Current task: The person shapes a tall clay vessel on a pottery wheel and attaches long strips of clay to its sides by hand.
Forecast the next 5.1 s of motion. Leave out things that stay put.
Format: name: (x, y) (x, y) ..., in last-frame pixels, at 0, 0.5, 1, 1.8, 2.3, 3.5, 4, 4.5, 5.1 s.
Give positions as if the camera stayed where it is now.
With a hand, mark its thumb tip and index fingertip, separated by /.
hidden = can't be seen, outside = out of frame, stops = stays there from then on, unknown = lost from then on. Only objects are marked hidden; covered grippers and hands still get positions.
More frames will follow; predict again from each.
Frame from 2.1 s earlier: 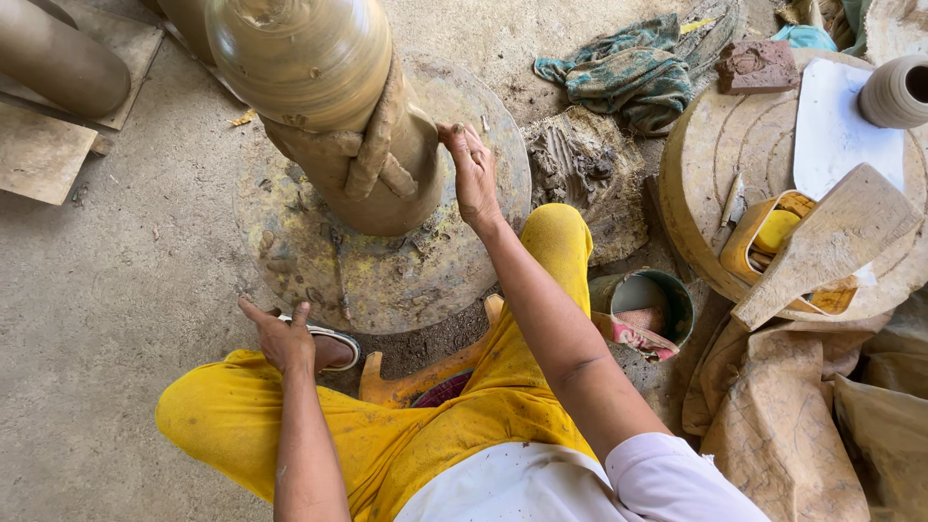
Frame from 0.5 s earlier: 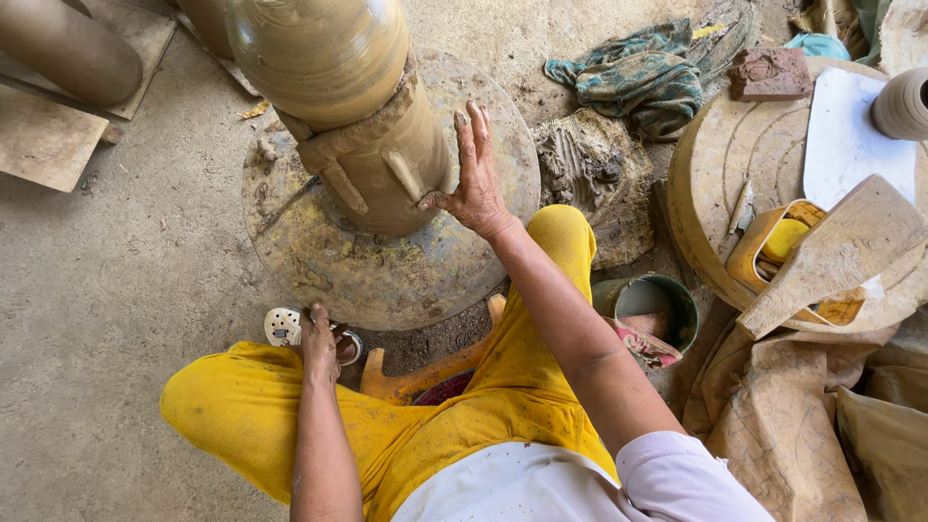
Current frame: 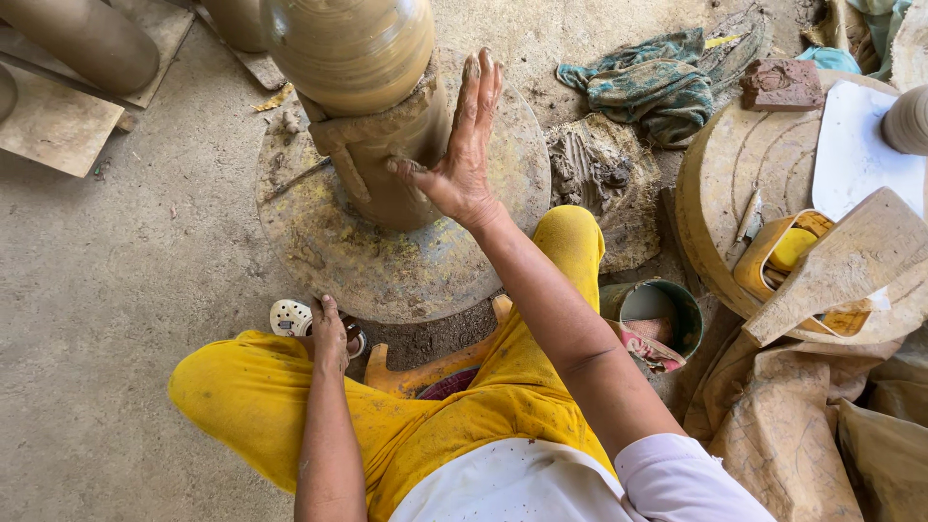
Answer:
round pottery wheel: (403, 191) (402, 191) (404, 189) (405, 190) (403, 198) (419, 195) (414, 217) (414, 217) (441, 184)
tall domed clay vessel: (373, 109) (375, 110) (374, 110) (372, 110) (372, 117) (386, 108) (393, 129) (393, 129) (392, 106)
left hand: (325, 295)/(316, 294) (328, 295)/(313, 297) (326, 295)/(316, 297) (329, 293)/(319, 294) (332, 302)/(317, 303) (469, 332)/(463, 324) (453, 344)/(458, 339) (335, 298)/(300, 297) (322, 299)/(286, 299)
right hand: (387, 168)/(474, 68) (405, 207)/(468, 123) (382, 153)/(482, 44) (374, 150)/(483, 62) (436, 192)/(495, 149) (446, 173)/(474, 131) (493, 162)/(496, 153) (453, 240)/(448, 208) (650, 300)/(647, 287)

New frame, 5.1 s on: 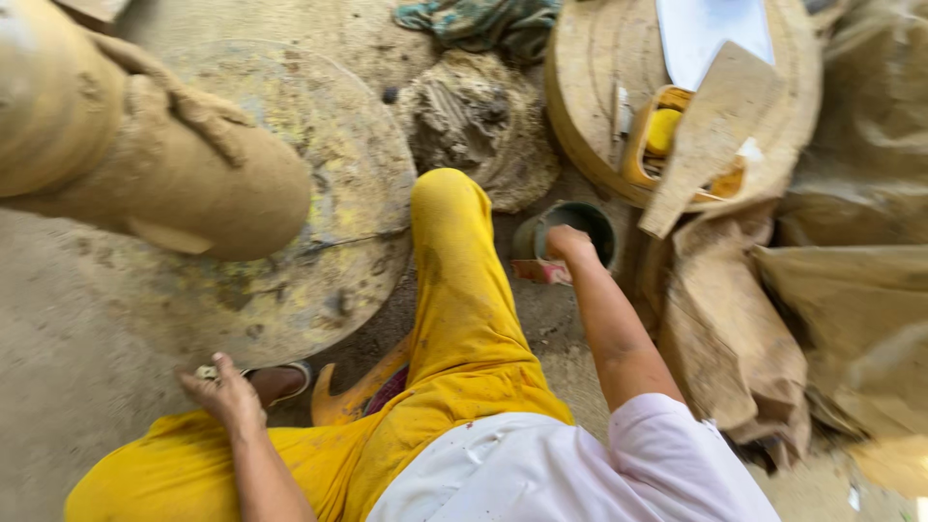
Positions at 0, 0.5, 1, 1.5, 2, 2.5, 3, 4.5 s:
round pottery wheel: (254, 210) (237, 225) (223, 243) (193, 251) (187, 247) (192, 249) (199, 243) (199, 235)
tall domed clay vessel: (130, 145) (122, 150) (131, 153) (137, 158) (153, 157) (157, 154) (160, 157) (147, 153)
left hand: (220, 352)/(179, 364) (233, 324)/(180, 324) (251, 320)/(211, 312) (243, 303)/(192, 303) (272, 311)/(225, 313) (287, 312)/(243, 311) stops
right hand: (553, 255)/(549, 244) (551, 257)/(554, 256) (297, 189)/(272, 194) (254, 152)/(257, 140) (297, 172)/(301, 168) (270, 133)/(268, 126) (309, 175)/(311, 168) (290, 200)/(318, 165)

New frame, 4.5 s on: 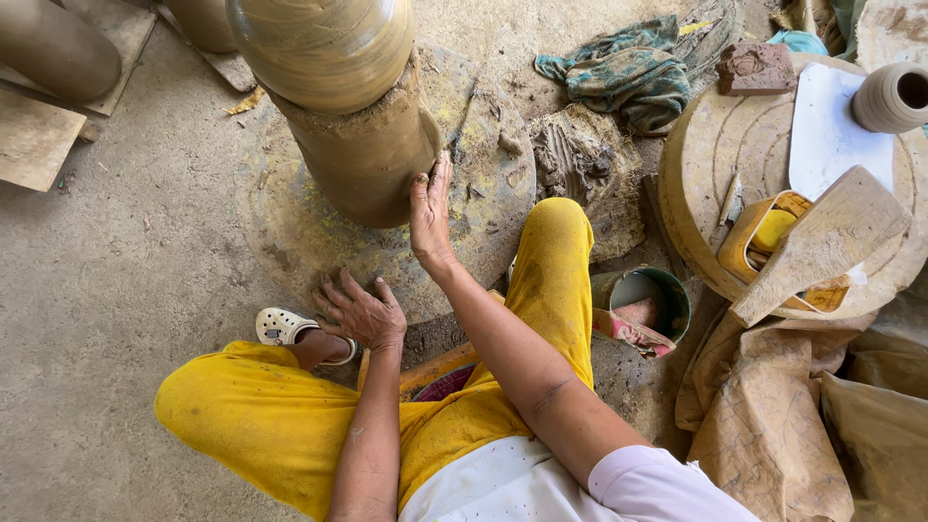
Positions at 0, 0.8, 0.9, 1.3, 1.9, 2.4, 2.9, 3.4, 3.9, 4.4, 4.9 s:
tall domed clay vessel: (348, 107) (351, 105) (352, 104) (354, 109) (352, 108) (350, 108) (346, 108) (351, 111) (367, 107) stops
left hand: (379, 278)/(341, 270) (380, 279)/(344, 270) (380, 279)/(344, 270) (381, 279)/(345, 270) (379, 279)/(342, 270) (380, 279)/(342, 269) (373, 278)/(336, 267) (322, 281)/(281, 279) (296, 280)/(287, 281) (298, 285)/(290, 290) (310, 290)/(296, 292)
right hand: (419, 176)/(445, 150) (401, 155)/(436, 108) (404, 144)/(432, 102) (430, 122)/(441, 119) (427, 136)/(437, 125) (425, 144)/(441, 101) (422, 185)/(453, 145) (430, 240)/(410, 206) (422, 220)/(385, 204) (389, 239)/(355, 205) (373, 252)/(343, 209)

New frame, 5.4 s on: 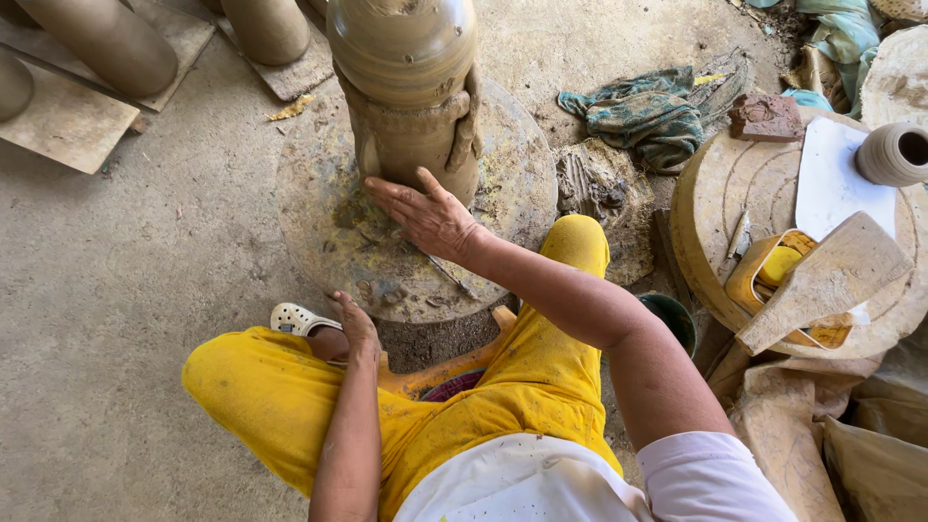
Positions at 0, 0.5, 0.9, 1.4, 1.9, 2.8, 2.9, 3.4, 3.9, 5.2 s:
tall domed clay vessel: (409, 109) (407, 107) (399, 102) (398, 104) (397, 110) (402, 97) stops
left hand: (330, 288)/(323, 291) (314, 297)/(315, 302) (337, 291)/(334, 292) (338, 287)/(335, 299) (324, 288)/(337, 301) (331, 292)/(324, 290) (341, 289)/(328, 285) (336, 285)/(326, 282) (350, 290)/(309, 284) (331, 295)/(325, 292)
right hand: (401, 239)/(371, 202) (448, 259)/(434, 248) (477, 195)/(487, 179) (455, 181)/(473, 161) (449, 194)/(496, 124) (457, 254)/(469, 255) (458, 257)/(470, 255) (469, 251)/(478, 249) (472, 250)/(484, 251) (386, 155)/(403, 95)

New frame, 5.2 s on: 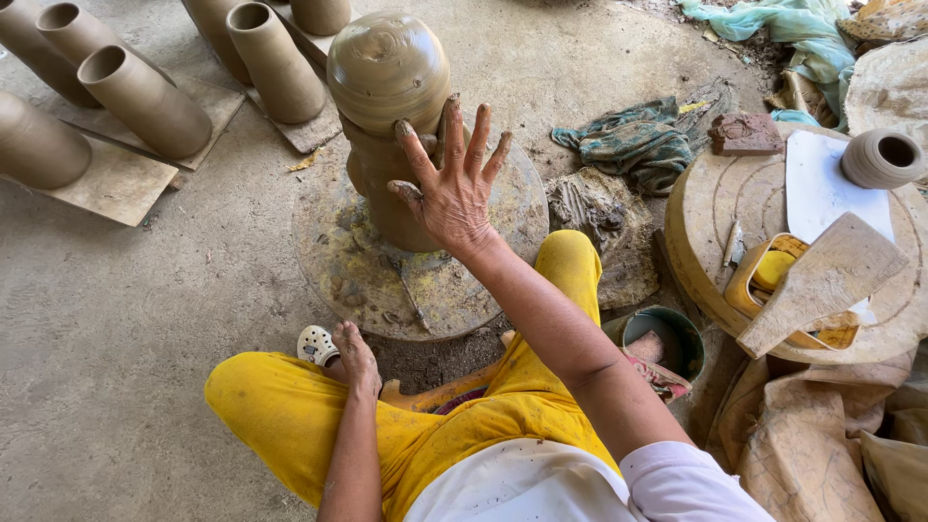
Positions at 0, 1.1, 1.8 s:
small piece of clay: hidden (368, 307) (437, 344)
left hand: (347, 323)/(342, 323) (371, 322)/(357, 305) (431, 359)/(417, 329)
right hand: (389, 181)/(400, 127) (389, 311)/(376, 300) (449, 357)/(447, 338)

